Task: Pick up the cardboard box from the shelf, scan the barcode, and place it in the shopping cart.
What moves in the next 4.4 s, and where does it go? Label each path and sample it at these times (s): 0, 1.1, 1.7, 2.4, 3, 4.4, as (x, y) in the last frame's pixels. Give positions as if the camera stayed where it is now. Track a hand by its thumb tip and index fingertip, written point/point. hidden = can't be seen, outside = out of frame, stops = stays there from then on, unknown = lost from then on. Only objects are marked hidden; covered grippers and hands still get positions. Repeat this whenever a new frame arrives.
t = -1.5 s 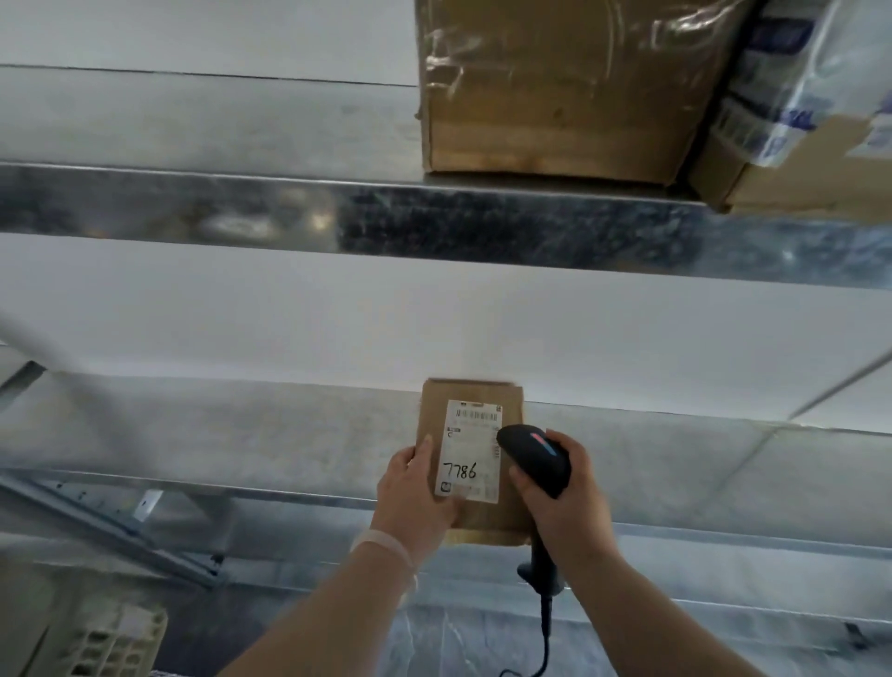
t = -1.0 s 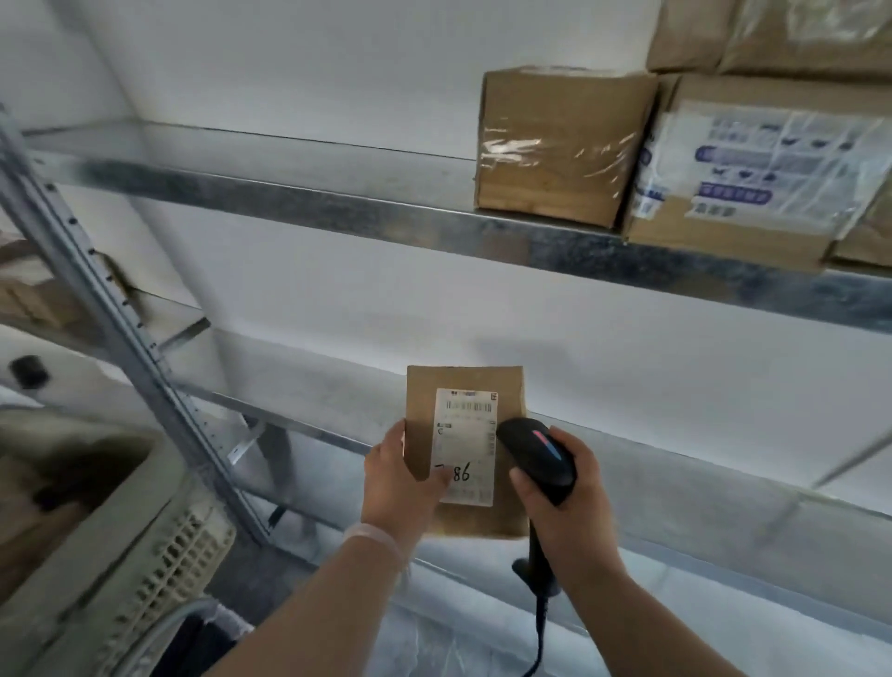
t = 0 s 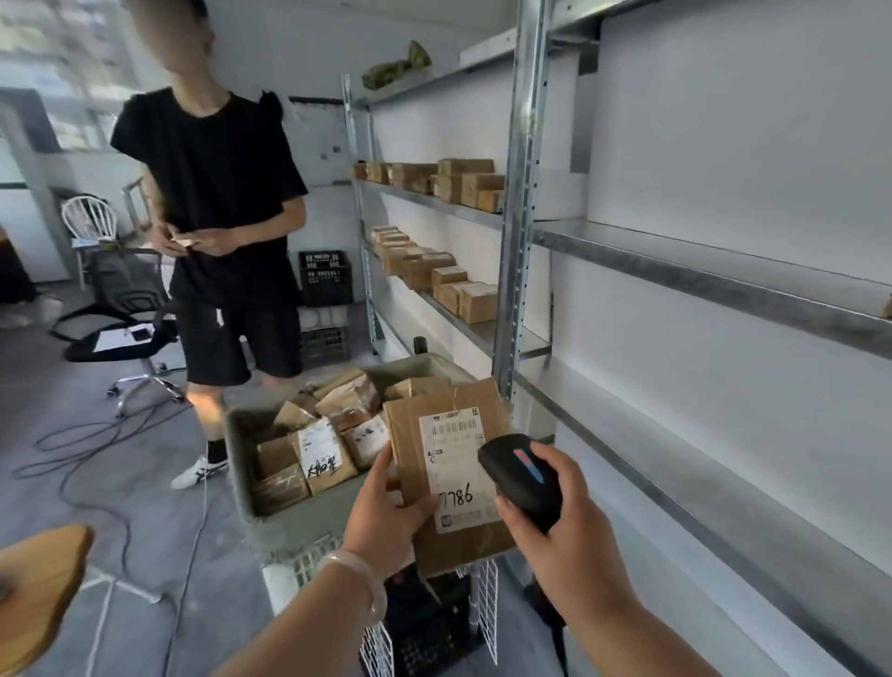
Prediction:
black barcode scanner: (523, 479) (366, 421) (373, 402) (391, 378) (438, 340) (608, 382)
flat cardboard box marked 7786: (453, 475) (357, 446) (332, 420) (357, 397) (404, 362) (421, 394)
left hand: (435, 500)/(396, 441) (340, 468)/(304, 423) (309, 432)/(278, 402) (338, 400)/(310, 382) (403, 358)/(395, 357) (580, 390)/(586, 340)
right hand: (494, 507)/(525, 449) (344, 449)/(368, 400) (346, 421)/(377, 381) (373, 387)/(398, 364) (425, 342)/(441, 334) (582, 389)/(624, 362)

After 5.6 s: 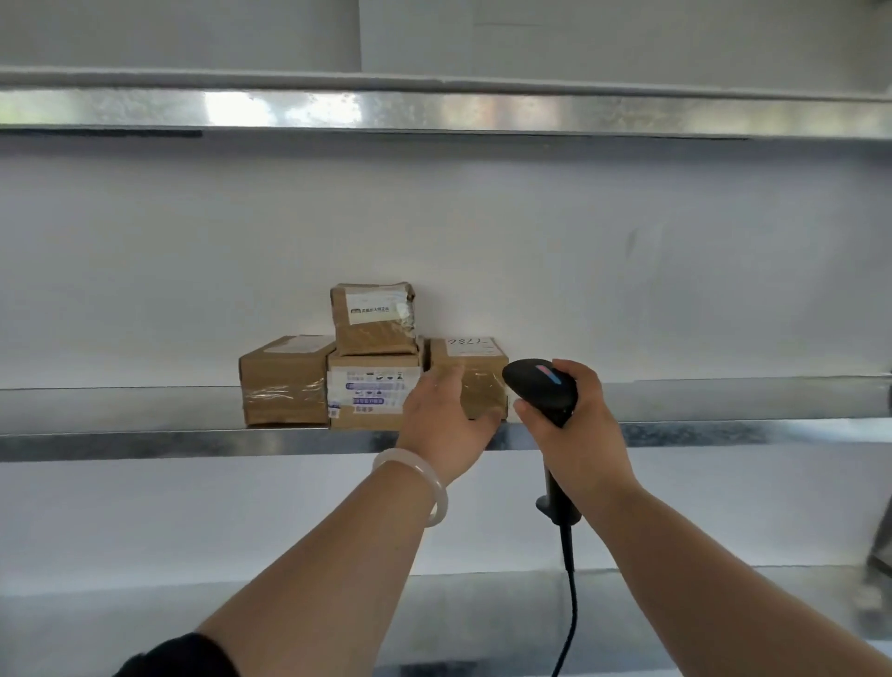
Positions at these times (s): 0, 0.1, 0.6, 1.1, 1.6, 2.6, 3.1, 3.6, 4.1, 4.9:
black barcode scanner: (544, 389) (545, 378) (546, 346) (555, 350) (613, 451) outside outside hidden hidden outside
small cardboard box marked 7786: (468, 371) (468, 371) (485, 375) (490, 375) (496, 442) outside outside outside outside outside
left hand: (496, 401)/(458, 356) (498, 397)/(459, 348) (499, 382)/(450, 340) (485, 351)/(460, 344) (521, 452)/(489, 430) outside outside unknown
right hand: (520, 401)/(553, 365) (524, 388)/(556, 354) (531, 351)/(557, 326) (540, 354)/(566, 330) (592, 478)/(620, 426) outside outside unknown

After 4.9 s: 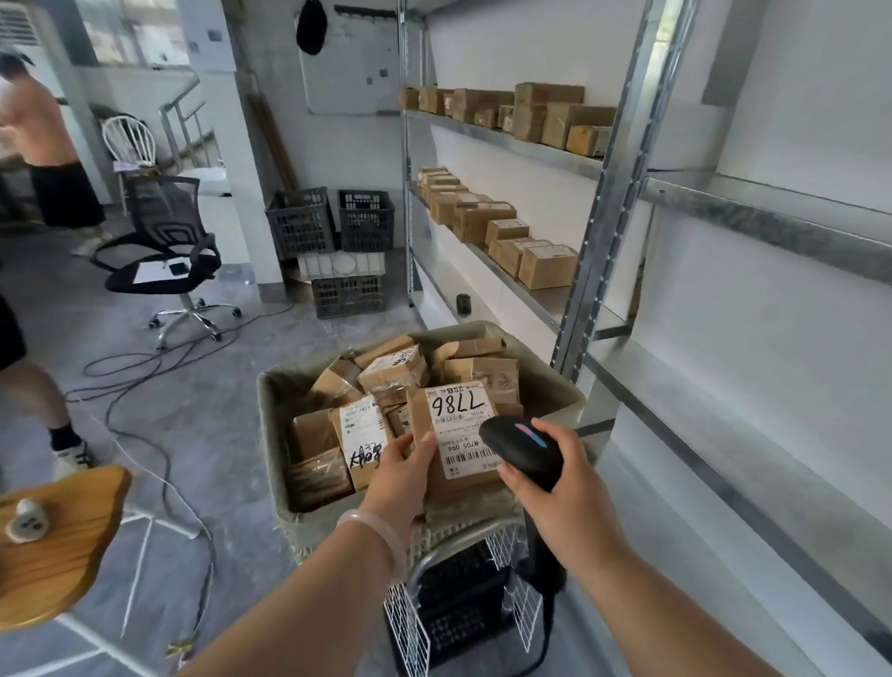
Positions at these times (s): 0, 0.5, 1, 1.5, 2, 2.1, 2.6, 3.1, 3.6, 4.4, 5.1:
black barcode scanner: (523, 448) (487, 372) (425, 361) (477, 345) (754, 405) (858, 460) outside hidden hidden hidden outside
small cardboard box marked 7786: (457, 440) (431, 395) (403, 400) (404, 386) stops
left hand: (429, 434)/(422, 435) (445, 398)/(417, 380) (397, 391)/(374, 370) (440, 357)/(422, 328) (700, 407)/(692, 348) (793, 455)/(785, 386) outside unknown
right hand: (497, 469)/(529, 423) (472, 387)/(490, 355) (415, 372)/(430, 344) (461, 356)/(484, 332) (718, 413)/(773, 390) (812, 467)/(886, 445) outside unknown

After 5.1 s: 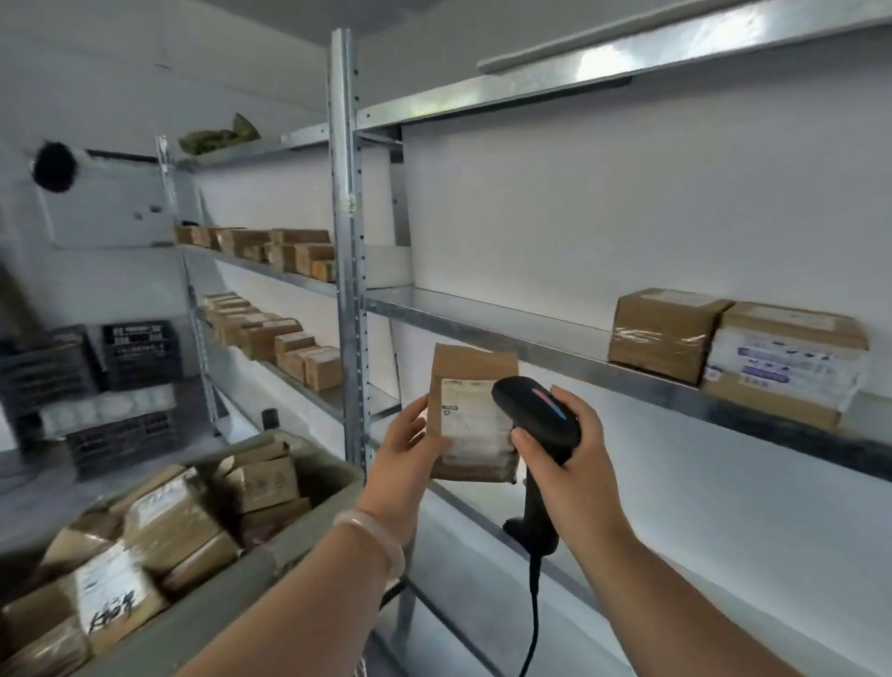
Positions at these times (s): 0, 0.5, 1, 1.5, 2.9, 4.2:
black barcode scanner: (537, 415) (350, 470) (314, 468) (324, 450) (314, 451) (311, 465)
crumpled taped cardboard box: (472, 413) (329, 467) (270, 481) (267, 474) (261, 506) (229, 518)
left hand: (451, 437)/(449, 396) (283, 496)/(284, 467) (227, 505)/(221, 480) (264, 489)/(222, 466) (231, 510)/(200, 500) (204, 539)/(153, 542)
right hand: (509, 434)/(548, 391) (332, 495)/(355, 449) (291, 485)/(326, 446) (304, 467)/(334, 429) (297, 472)/(320, 430) (297, 485)/(310, 445)

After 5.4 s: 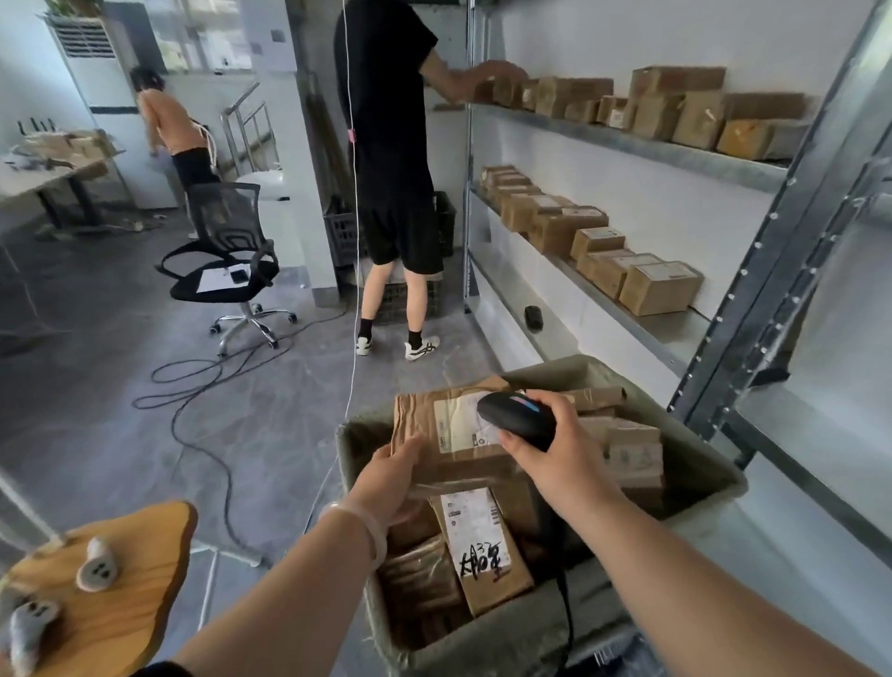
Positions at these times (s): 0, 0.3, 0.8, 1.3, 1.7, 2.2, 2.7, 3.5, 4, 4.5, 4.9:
black barcode scanner: (517, 417) (461, 402) (535, 408) outside hidden hidden hidden hidden hidden hidden hidden
crumpled taped cardboard box: (453, 436) (422, 443) (399, 453) stops
left hand: (415, 435)/(413, 449) (391, 435)/(375, 440) (447, 416)/(419, 385) (823, 529)/(778, 443) unknown
right hand: (499, 431)/(525, 391) (445, 413)/(470, 380) (514, 421)/(543, 386) (886, 572)/outside unknown

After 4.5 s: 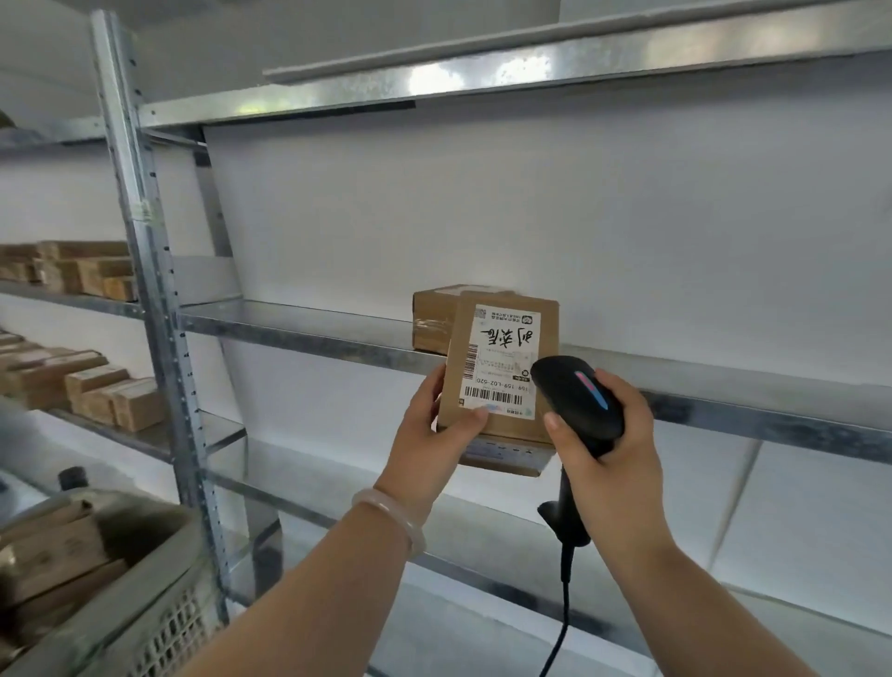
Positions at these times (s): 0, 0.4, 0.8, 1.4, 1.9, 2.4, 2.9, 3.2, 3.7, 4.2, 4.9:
black barcode scanner: (578, 401) (412, 469) (210, 544) (110, 540) (88, 541) (64, 532) (136, 458) (174, 442) (141, 453) (115, 483) (131, 484)
cardboard box with blue-printed tape: (499, 380) (355, 453) (180, 546) (102, 590) (78, 595) (12, 574) (87, 499) (121, 463) (78, 455) (64, 499) (110, 497)
left hand: (488, 401)/(467, 357) (331, 476)/(318, 434) (149, 580)/(133, 529) (59, 631)/(46, 580) (41, 626)/(31, 579) outside (75, 496)/(27, 492) (127, 474)/(86, 456) (87, 494)/(43, 462) (74, 537)/outside (96, 525)/(37, 503)
right hand: (549, 422)/(593, 375) (388, 506)/(414, 448) (187, 595)/(209, 514) (102, 587)/(89, 514) (77, 585)/(72, 516) (29, 563)/(71, 505) (114, 472)/(140, 441) (157, 452)/(178, 429) (122, 468)/(146, 438) (97, 501)/(118, 467) (116, 504)/(133, 469)

